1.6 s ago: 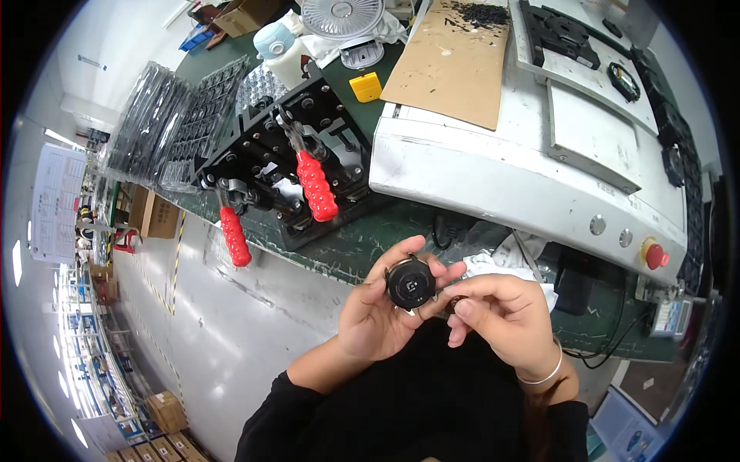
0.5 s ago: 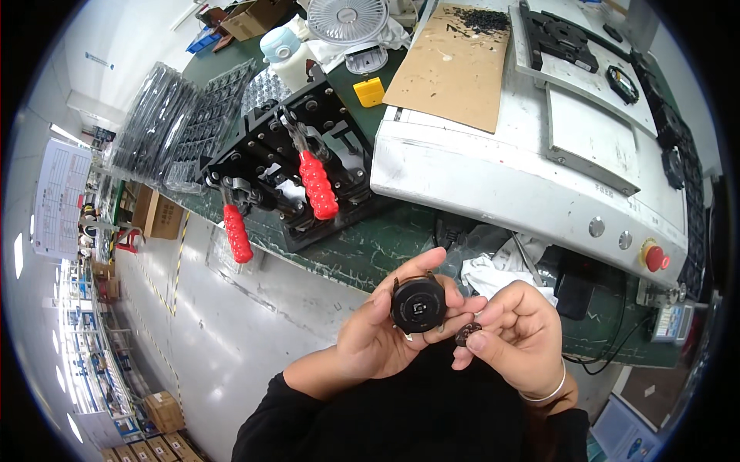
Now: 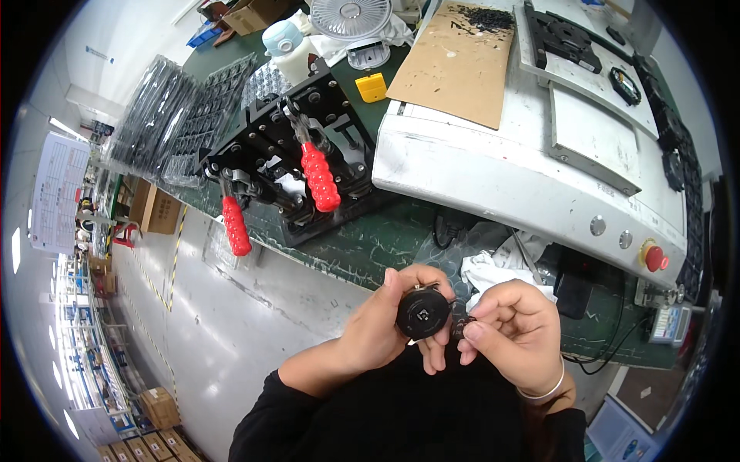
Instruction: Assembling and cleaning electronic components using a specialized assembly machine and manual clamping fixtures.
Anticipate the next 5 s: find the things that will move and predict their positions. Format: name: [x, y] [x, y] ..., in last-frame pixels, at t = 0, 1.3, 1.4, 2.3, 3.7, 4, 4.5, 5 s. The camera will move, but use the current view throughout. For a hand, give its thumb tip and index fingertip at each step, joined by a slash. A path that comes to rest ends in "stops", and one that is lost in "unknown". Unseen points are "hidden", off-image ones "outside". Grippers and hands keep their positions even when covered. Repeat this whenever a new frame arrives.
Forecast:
black round smartwatch body: [423, 313] [430, 324] [438, 322] [462, 314] [479, 303] [494, 325] [479, 302] [457, 291]
small round sensor cover: [462, 327] [437, 326] [444, 323] [462, 315] [480, 305] [496, 327] [480, 302] [458, 291]
white cleaning cloth: [502, 270] [502, 270] [502, 270] [507, 284] [532, 292] [530, 307] [566, 334] [626, 322]
left hand: [381, 260]/[448, 293] [407, 275]/[448, 317] [416, 286]/[451, 312] [439, 260]/[486, 305] [469, 254]/[504, 294] [504, 294]/[513, 311] [475, 249]/[506, 288] [458, 294]/[472, 256]
right hand: [476, 332]/[478, 310] [439, 337]/[451, 326] [443, 334]/[457, 321] [512, 300]/[513, 298] [558, 321]/[565, 320] [543, 312]/[541, 309] [630, 350]/[622, 338] [674, 313]/[682, 300]

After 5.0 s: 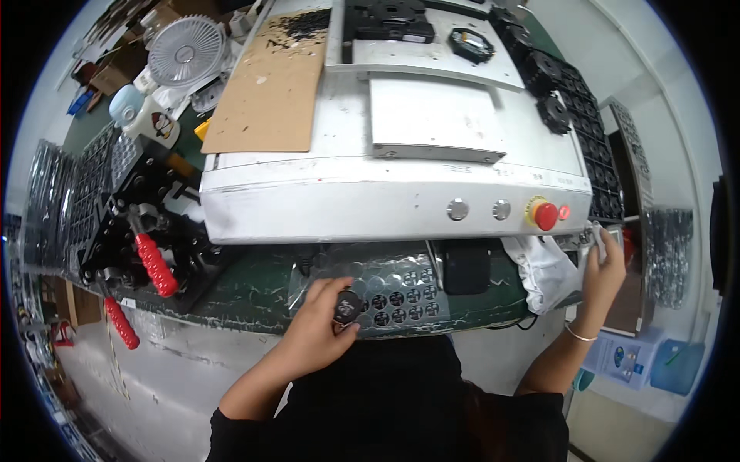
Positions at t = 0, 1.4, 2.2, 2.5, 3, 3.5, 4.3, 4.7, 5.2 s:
black round smartwatch body: [346, 307] [356, 302] stops
small round sensor cover: [346, 307] [356, 302] [362, 299] [363, 299] [364, 301] [365, 302] [361, 304] stops
white cleaning cloth: [546, 269] [549, 274] [468, 286] [462, 287] stops
left hand: [344, 312]/[343, 273] [358, 317]/[343, 281] [361, 319]/[331, 272] [359, 320]/[331, 275] [358, 318]/[330, 275] [301, 399]/[313, 376] [354, 327]/[357, 291] [353, 323]/[346, 282] [354, 320]/[341, 278]
right hand: [599, 245]/[604, 229] [603, 247]/[604, 231] [388, 322]/[364, 308] [385, 318]/[362, 301] [389, 320]/[366, 305] [389, 319]/[368, 301] [384, 318]/[369, 305] stops

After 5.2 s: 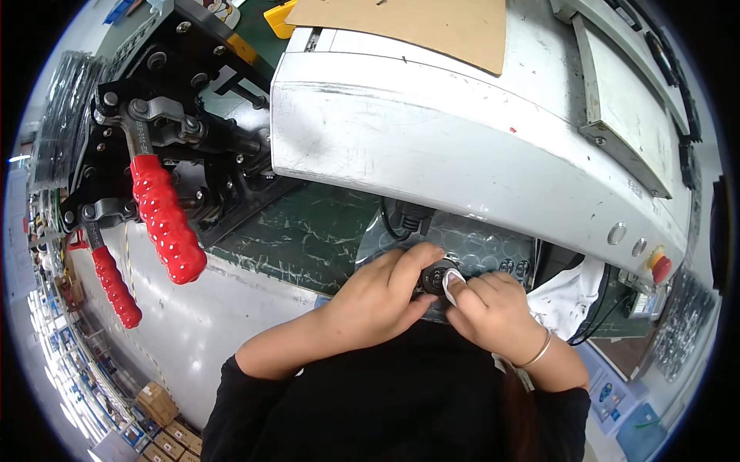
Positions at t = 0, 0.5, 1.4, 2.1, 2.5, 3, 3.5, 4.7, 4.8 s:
left hand: [428, 297]/[435, 247] [429, 297]/[433, 249] [429, 296]/[429, 251] [429, 297]/[432, 252] [427, 298]/[432, 253] [428, 297]/[439, 267] [420, 299]/[429, 284] [426, 297]/[420, 276] [421, 297]/[418, 280]
right hand: [456, 301]/[450, 284] [462, 308]/[451, 290] [458, 301]/[448, 282] [454, 302]/[450, 290] [453, 303]/[442, 287] [475, 329]/[467, 310] [463, 318]/[457, 297] [465, 327]/[449, 298] [463, 330]/[445, 298]

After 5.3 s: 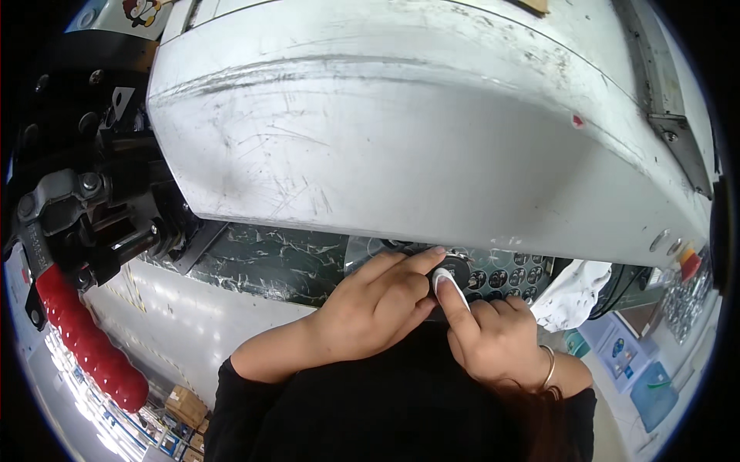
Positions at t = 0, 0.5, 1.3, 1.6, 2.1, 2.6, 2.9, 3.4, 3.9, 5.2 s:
black round smartwatch body: [452, 271] [456, 276] [473, 349] hidden hidden hidden hidden hidden hidden hidden
white cleaning cloth: [572, 296] [601, 276] [588, 294] [588, 294] [588, 294] [588, 294] [588, 294] [588, 294] hidden hidden
left hand: [428, 299]/[425, 283] [433, 306]/[443, 272] [604, 261]/[656, 188] [588, 262]/[639, 191] [572, 242]/[652, 224] [572, 268]/[642, 236] [575, 261]/[649, 242] [593, 257]/[643, 229] [588, 268]/[645, 241] [583, 275]/[639, 245]
right hand: [467, 323]/[449, 280] [539, 301]/[562, 275] unknown

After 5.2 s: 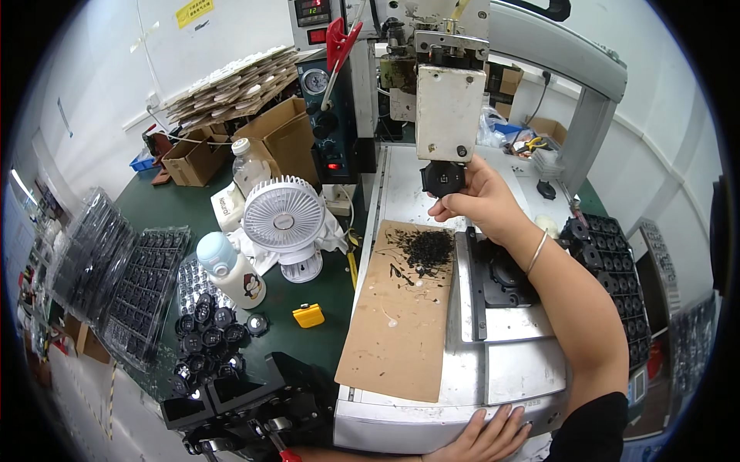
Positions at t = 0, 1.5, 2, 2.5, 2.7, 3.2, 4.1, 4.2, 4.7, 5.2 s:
black round smartwatch body: [443, 178] [438, 188] [434, 189] [430, 187] [430, 185] [428, 183] [437, 176] [438, 175] [441, 177] [547, 235]
right hand: [448, 199]/[439, 157] [448, 212]/[432, 168] [443, 212]/[424, 168] [440, 210]/[420, 167] [439, 208]/[420, 167] [436, 204]/[421, 167] [441, 194]/[431, 163] [441, 194]/[432, 161] [447, 198]/[434, 157] [547, 281]/[541, 211]

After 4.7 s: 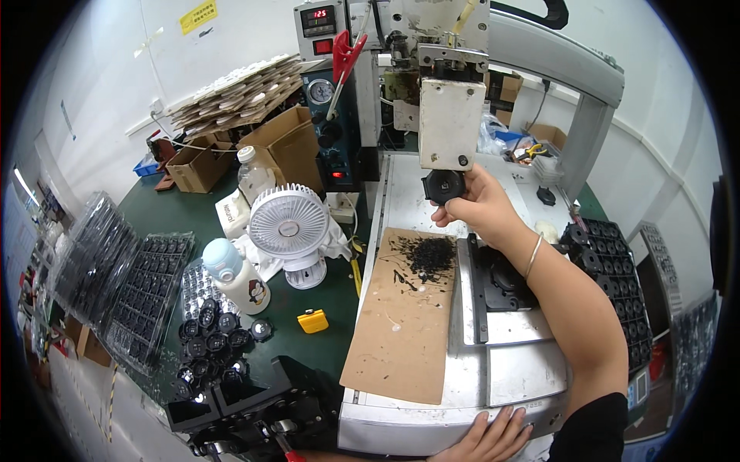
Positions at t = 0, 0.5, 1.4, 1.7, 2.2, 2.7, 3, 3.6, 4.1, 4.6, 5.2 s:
black round smartwatch body: [444, 186] [546, 241] outside outside outside outside outside outside stops
left hand: [497, 455]/[528, 428] outside/[507, 427] [352, 461]/outside outside outside outside outside outside outside unknown
right hand: [450, 206]/[437, 166] [547, 284]/[540, 218] outside outside outside outside outside outside outside outside outside

